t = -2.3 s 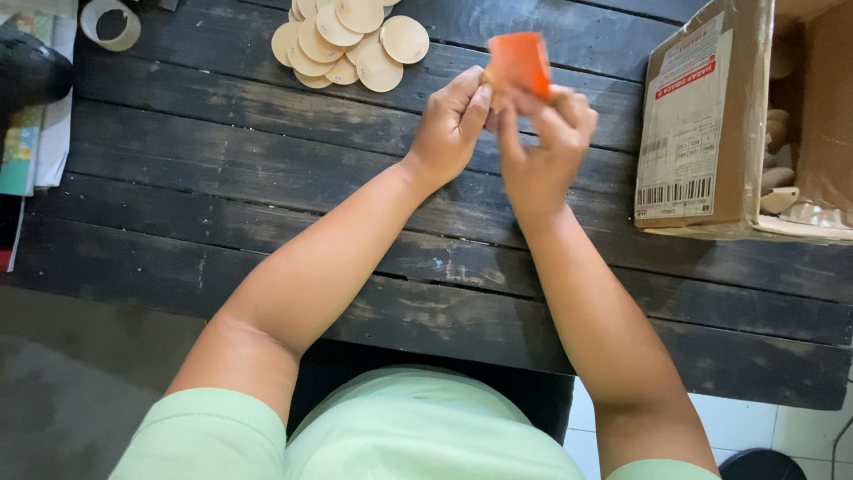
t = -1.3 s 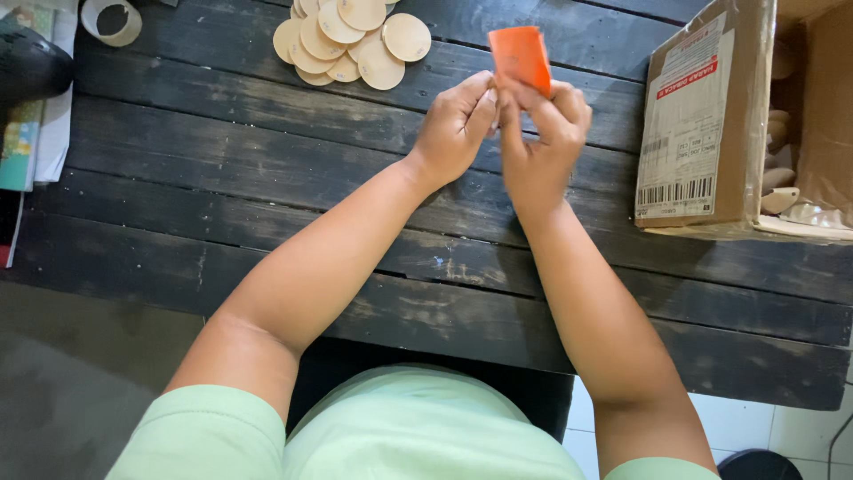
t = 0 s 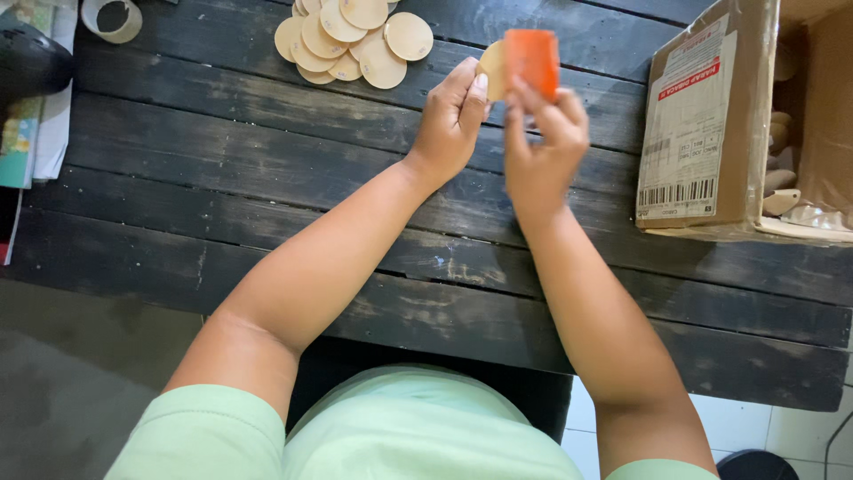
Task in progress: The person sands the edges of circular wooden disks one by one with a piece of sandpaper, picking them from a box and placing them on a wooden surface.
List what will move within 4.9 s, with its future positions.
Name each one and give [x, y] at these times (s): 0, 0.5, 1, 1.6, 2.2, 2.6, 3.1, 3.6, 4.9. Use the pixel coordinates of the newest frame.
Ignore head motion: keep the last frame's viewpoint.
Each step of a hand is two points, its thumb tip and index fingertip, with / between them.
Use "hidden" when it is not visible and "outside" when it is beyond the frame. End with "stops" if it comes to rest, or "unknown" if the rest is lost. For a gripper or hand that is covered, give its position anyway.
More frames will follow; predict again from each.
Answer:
orange folded sandpaper: [530, 64] [529, 65] [547, 58] [518, 69] [520, 69] [528, 63] [523, 65] [519, 63] [546, 60]
left hand: [481, 79]/[481, 103] [478, 77]/[480, 101] [485, 80]/[483, 106] [487, 84]/[484, 106] [489, 86]/[491, 109] [493, 90]/[491, 110] [497, 93]/[507, 106] [501, 95]/[516, 101] [483, 81]/[480, 108]

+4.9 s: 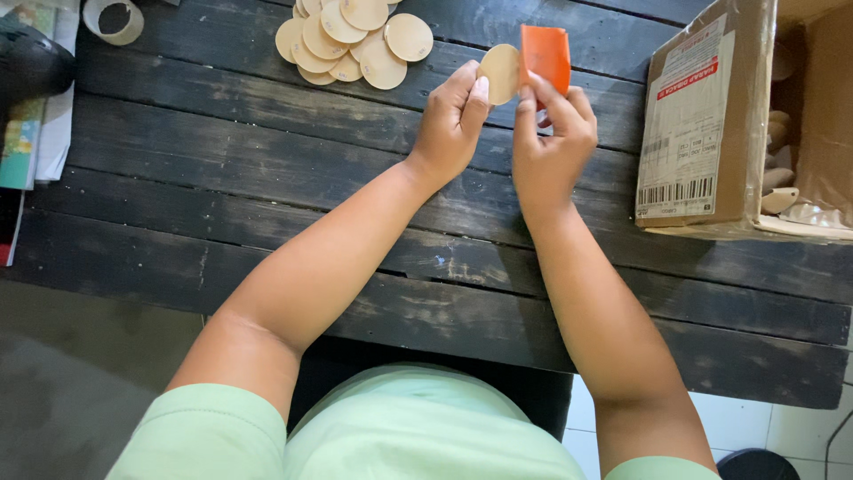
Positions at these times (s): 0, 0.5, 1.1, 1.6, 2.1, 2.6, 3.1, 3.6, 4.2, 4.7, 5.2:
orange folded sandpaper: [545, 60] [551, 55] [533, 63] [529, 64] [539, 58] [527, 63] [514, 63] [509, 59] [528, 48] [541, 51] [541, 59]
round wooden disk: [500, 75] [503, 75] [499, 78] [498, 82] [504, 84] [500, 88] hidden hidden [509, 100] [509, 98] [500, 82]
left hand: [483, 80]/[479, 107] [485, 82]/[480, 107] [485, 84]/[484, 106] [486, 84]/[482, 107] [486, 86]/[480, 110] [490, 90]/[487, 112] [496, 93]/[505, 107] [498, 95]/[508, 111] [498, 100]/[495, 118] [494, 97]/[485, 118] [484, 86]/[476, 108]
right hand: [528, 96]/[523, 76] [531, 91]/[530, 68] [516, 100]/[514, 78] [515, 99]/[512, 80] [522, 94]/[518, 76] [518, 98]/[515, 78] [511, 99]/[506, 83] [510, 96]/[499, 82] [526, 90]/[515, 84] [533, 90]/[523, 73] [528, 101]/[521, 76]

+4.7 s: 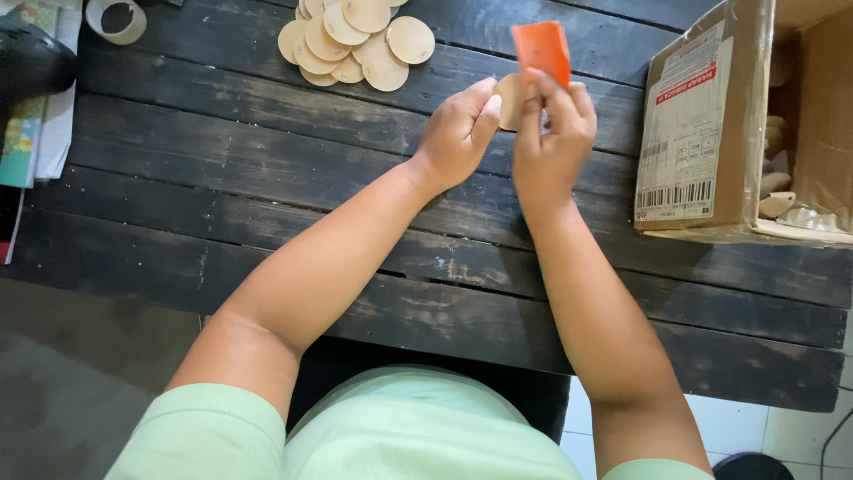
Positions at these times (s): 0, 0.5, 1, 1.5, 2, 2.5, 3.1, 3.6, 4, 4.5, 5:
round wooden disk: [510, 101] [501, 85] [499, 80] [502, 86] [505, 89] [505, 92] [510, 97] [512, 98] [511, 103] [514, 102] [505, 87]
left hand: [496, 100]/[486, 120] [486, 89]/[478, 111] [481, 85]/[476, 109] [486, 89]/[481, 111] [488, 89]/[484, 110] [491, 93]/[481, 115] [493, 95]/[486, 116] [495, 95]/[487, 117] [496, 99]/[484, 120] [494, 98]/[482, 120] [487, 88]/[479, 111]

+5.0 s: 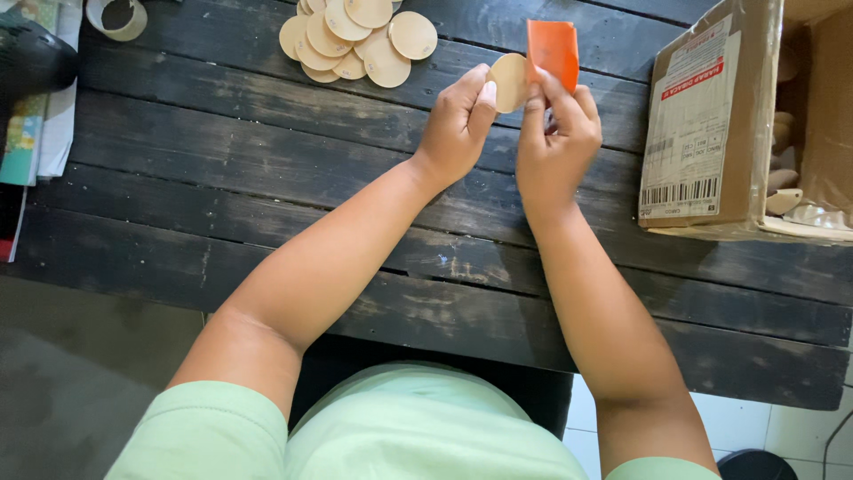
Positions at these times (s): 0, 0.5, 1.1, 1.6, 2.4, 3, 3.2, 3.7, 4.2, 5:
orange folded sandpaper: [553, 56] [552, 57] [554, 57] [554, 56] [521, 67] [546, 63] [548, 66] [527, 64] [612, 39] [639, 44]
round wooden disk: [508, 83] [508, 75] [507, 76] [507, 76] [495, 79] [500, 68] [499, 67] [497, 77] [513, 71] [404, 23]
left hand: [490, 84]/[482, 108] [490, 81]/[485, 106] [490, 82]/[487, 105] [489, 82]/[482, 107] [489, 82]/[489, 104] [482, 76]/[479, 101] [480, 75]/[478, 101] [485, 80]/[486, 101] [490, 78]/[484, 105] [506, 83]/[521, 80]
right hand: [539, 97]/[531, 71] [536, 99]/[529, 74] [535, 100]/[530, 71] [536, 97]/[532, 71] [514, 102]/[510, 81] [527, 101]/[525, 80] [528, 100]/[528, 79] [517, 103]/[514, 78] [590, 68]/[594, 51] [613, 72]/[622, 49]

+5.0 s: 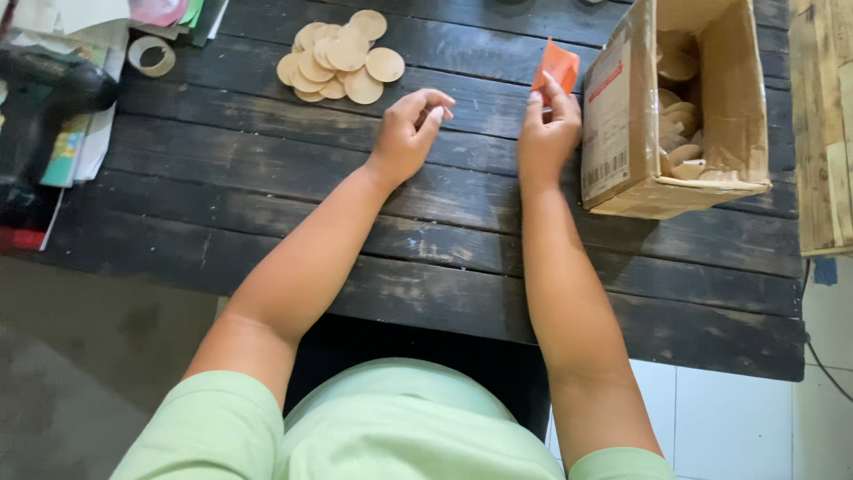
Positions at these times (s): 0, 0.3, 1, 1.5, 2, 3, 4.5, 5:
orange folded sandpaper: [557, 69] [567, 66] [546, 73] [549, 58] [530, 60] [488, 67] [505, 50] [505, 52]
round wooden disk: hidden hidden hidden hidden [622, 56] [445, 107] [460, 103] [447, 112]
left hand: [436, 107]/[450, 103] [468, 108]/[477, 94] [679, 115]/[682, 127] [680, 123]/[686, 135] [618, 30]/[609, 40] [430, 117]/[436, 117] [440, 114]/[433, 125] [428, 102]/[434, 101]
right hand: [539, 94]/[544, 74] [546, 93]/[553, 72] [533, 92]/[538, 78] [532, 89]/[539, 78] [513, 84]/[520, 75] [460, 111]/[478, 73] [479, 106]/[499, 67] [459, 112]/[487, 64]

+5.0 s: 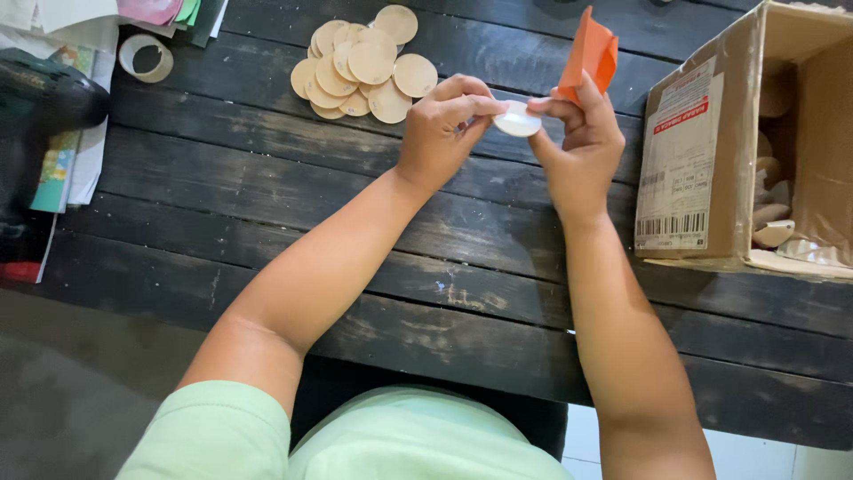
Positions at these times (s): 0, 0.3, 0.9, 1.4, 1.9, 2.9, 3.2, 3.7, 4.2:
orange folded sandpaper: [590, 57] [586, 62] [580, 64] [585, 63] [588, 69] [518, 93] [543, 89] [520, 92] [514, 88]
round wooden disk: [517, 120] [524, 108] [519, 114] [522, 114] [518, 109] [493, 106] [508, 103] [499, 111] hidden
left hand: [496, 108]/[505, 108] [504, 117]/[508, 116] [497, 115]/[500, 145] [509, 132]/[495, 147] [499, 118]/[497, 144] [491, 114]/[488, 136] [494, 114]/[487, 138] [497, 117]/[482, 138] [502, 123]/[489, 144]
right hand: [528, 120]/[570, 70] [532, 116]/[571, 73] [532, 114]/[562, 77] [536, 112]/[569, 75] [546, 103]/[565, 83] [510, 122]/[507, 119] [526, 115]/[521, 115] [515, 119]/[510, 116] [512, 118]/[506, 114]

